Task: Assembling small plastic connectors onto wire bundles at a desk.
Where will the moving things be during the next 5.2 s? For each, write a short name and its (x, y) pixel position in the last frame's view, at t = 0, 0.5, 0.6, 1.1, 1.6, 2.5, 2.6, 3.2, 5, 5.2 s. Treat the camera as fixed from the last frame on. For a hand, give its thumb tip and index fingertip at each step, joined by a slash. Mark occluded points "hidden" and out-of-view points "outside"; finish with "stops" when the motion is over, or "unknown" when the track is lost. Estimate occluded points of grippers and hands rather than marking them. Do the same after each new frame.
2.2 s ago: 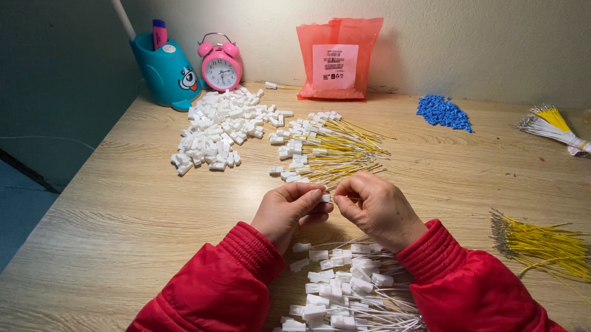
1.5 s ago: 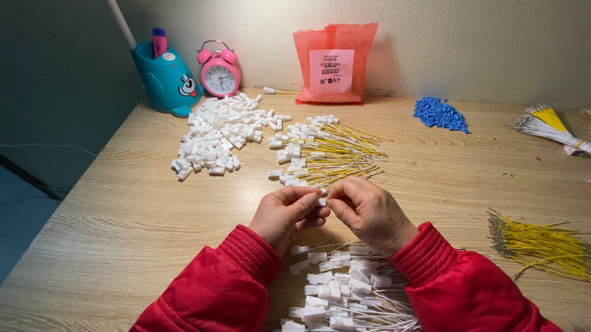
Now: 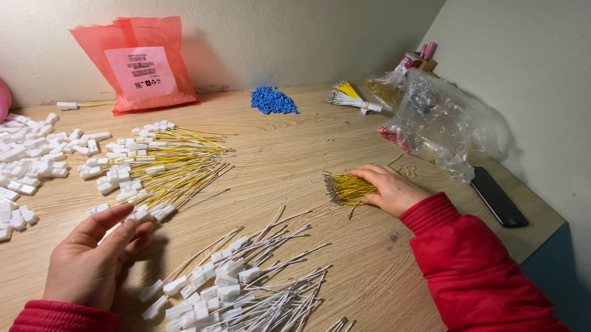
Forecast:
white connector with wire: (139, 215) (137, 217) (136, 218) (133, 219) stops
clear plastic bag: (439, 124) (439, 124) (439, 124) (439, 124) (439, 124) (439, 124) (439, 124) (439, 124) (433, 102) (433, 106)
single yellow wire: hidden hidden hidden hidden (367, 172) (389, 166) (389, 165) (392, 173) (390, 181) (390, 181)
left hand: (134, 222)/(131, 208) (134, 226)/(130, 213) (133, 227)/(131, 214) (127, 230)/(126, 216) (128, 230)/(127, 216) (131, 231)/(129, 216) (128, 231)/(128, 216) (125, 231)/(124, 218) (125, 232)/(125, 218) (130, 233)/(127, 216)
right hand: (364, 201)/(351, 174) (357, 189)/(350, 174) (359, 188)/(353, 171) (381, 168)/(373, 162) (383, 173)/(384, 167) (409, 165)/(405, 165) (409, 168)/(404, 167) (419, 183)/(419, 181) (457, 150)/(455, 153) (399, 179)/(396, 171)

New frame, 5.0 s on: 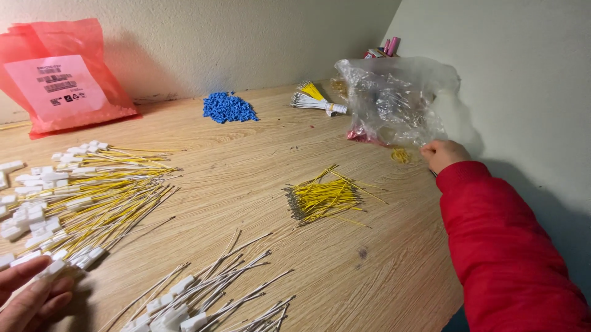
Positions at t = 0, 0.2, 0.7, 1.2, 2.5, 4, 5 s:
white connector with wire: (54, 268) (56, 269) (58, 268) (55, 271) (61, 270) hidden (75, 228)
small bunch of yellow wires: hidden hidden hidden hidden (318, 166) (133, 199) (146, 218)
single yellow wire: (360, 186) (360, 186) (355, 175) (354, 166) hidden hidden hidden
left hand: (48, 281)/(49, 263) (52, 283)/(49, 262) (54, 281)/(57, 260) (51, 280)/(53, 260) (59, 287)/(60, 261) (106, 236)/(108, 220) (67, 294)/(69, 272)
right hand: (424, 150)/(422, 153) (367, 185)/(365, 176) (368, 181)/(374, 181) (376, 168)/(381, 168) (330, 171)/(321, 162) (144, 201)/(147, 221) (142, 231)/(149, 237)

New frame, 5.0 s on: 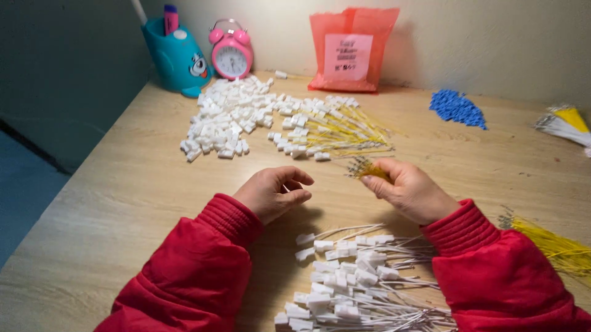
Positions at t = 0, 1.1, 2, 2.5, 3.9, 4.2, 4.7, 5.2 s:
white connector with wire: (306, 239) (333, 177) stops
left hand: (306, 195)/(309, 182) (333, 182)/(330, 169) (327, 178)/(330, 168) stops
right hand: (364, 178)/(366, 185) (358, 178)/(356, 177) (361, 179)/(359, 175) (361, 180)/(357, 175) stops

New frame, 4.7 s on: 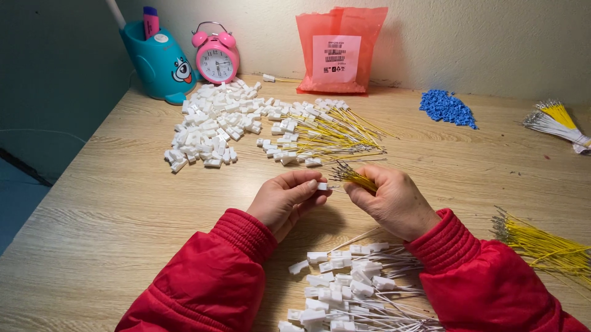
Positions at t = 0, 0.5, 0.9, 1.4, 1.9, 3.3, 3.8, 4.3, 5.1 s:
white connector with wire: (322, 186) (323, 187) (325, 187) (326, 188) (325, 188) (296, 174) stops
white connector with wire: (298, 267) (298, 267) (298, 267) (298, 267) (298, 267) (293, 240) (306, 216) (319, 194) (319, 187)
small bunch of yellow wires: (356, 178) (354, 178) (351, 179) (348, 180) (345, 182) (338, 187) (345, 180) (345, 180) (355, 178)
left hand: (317, 182)/(320, 175) (317, 183)/(320, 176) (320, 184)/(322, 178) (323, 184)/(324, 178) (322, 185)/(324, 178) (296, 241)/(294, 239) (326, 189)/(324, 180) (323, 183)/(323, 185) (315, 180)/(321, 177)
right hand: (347, 186)/(348, 189) (345, 184)/(347, 187) (341, 187)/(344, 189) (340, 185)/(344, 187) (337, 186)/(338, 187) (334, 197)/(341, 212) (341, 186)/(343, 203) (343, 186)/(342, 203) (350, 192)/(349, 196)

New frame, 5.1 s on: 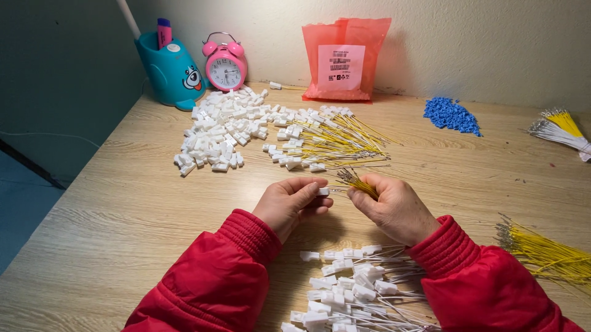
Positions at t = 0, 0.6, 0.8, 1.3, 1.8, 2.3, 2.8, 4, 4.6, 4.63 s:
white connector with wire: (323, 192) (330, 198) (330, 198) (321, 188) (298, 182) stops
white connector with wire: (309, 255) (309, 255) (309, 255) (309, 255) (313, 256) (316, 206) hidden (324, 197) stops
small bunch of yellow wires: (358, 184) (355, 189) (352, 190) (369, 164) (378, 155) (350, 184) (352, 193) (357, 187) stops
left hand: (319, 185)/(325, 182) (325, 190)/(330, 187) (326, 190)/(330, 188) (322, 184)/(324, 179) (306, 271)/(311, 242) (317, 210)/(319, 201) (322, 200)/(324, 196) (322, 191)/(325, 187) stops
right hand: (353, 197)/(352, 201) (349, 199)/(347, 198) (348, 202)/(345, 200) (361, 169)/(354, 176) (372, 163)/(372, 179) (348, 193)/(351, 205) (343, 204)/(345, 209) (352, 198)/(350, 200) stops

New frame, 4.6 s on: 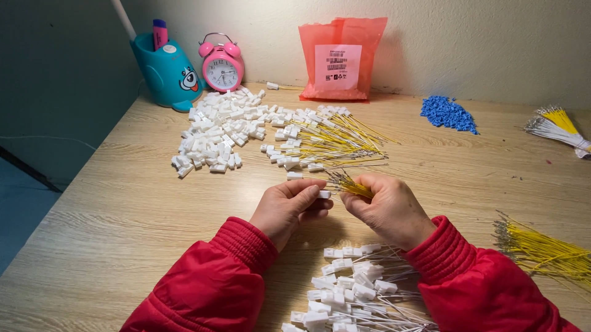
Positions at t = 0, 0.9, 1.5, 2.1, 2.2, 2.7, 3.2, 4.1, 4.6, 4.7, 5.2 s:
white connector with wire: (324, 195) (327, 193) (305, 194) hidden hidden hidden hidden hidden hidden hidden hidden
white connector with wire: (352, 252) (352, 252) (372, 248) (343, 200) (334, 192) (333, 192) (333, 196) (325, 192) (328, 193) stops
small bunch of yellow wires: (353, 185) (351, 179) (394, 140) (370, 170) (363, 174) (360, 182) (355, 184) (362, 183) (357, 186) stops
left hand: (320, 188)/(325, 184) (323, 188)/(325, 182) (374, 254)/(375, 247) (346, 202)/(346, 188) (336, 187)/(335, 177) (334, 191)/(332, 187) (332, 192)/(333, 192) (322, 186)/(327, 186) (323, 183)/(328, 191) stops
right hand: (347, 195)/(346, 196) (341, 183)/(344, 195) (387, 149)/(394, 168) (357, 178)/(366, 193) (351, 183)/(359, 198) (340, 187)/(345, 198) (335, 194)/(335, 193) (354, 198)/(353, 197) (355, 196)/(352, 193) (356, 196)/(350, 192) (350, 197)/(345, 191)

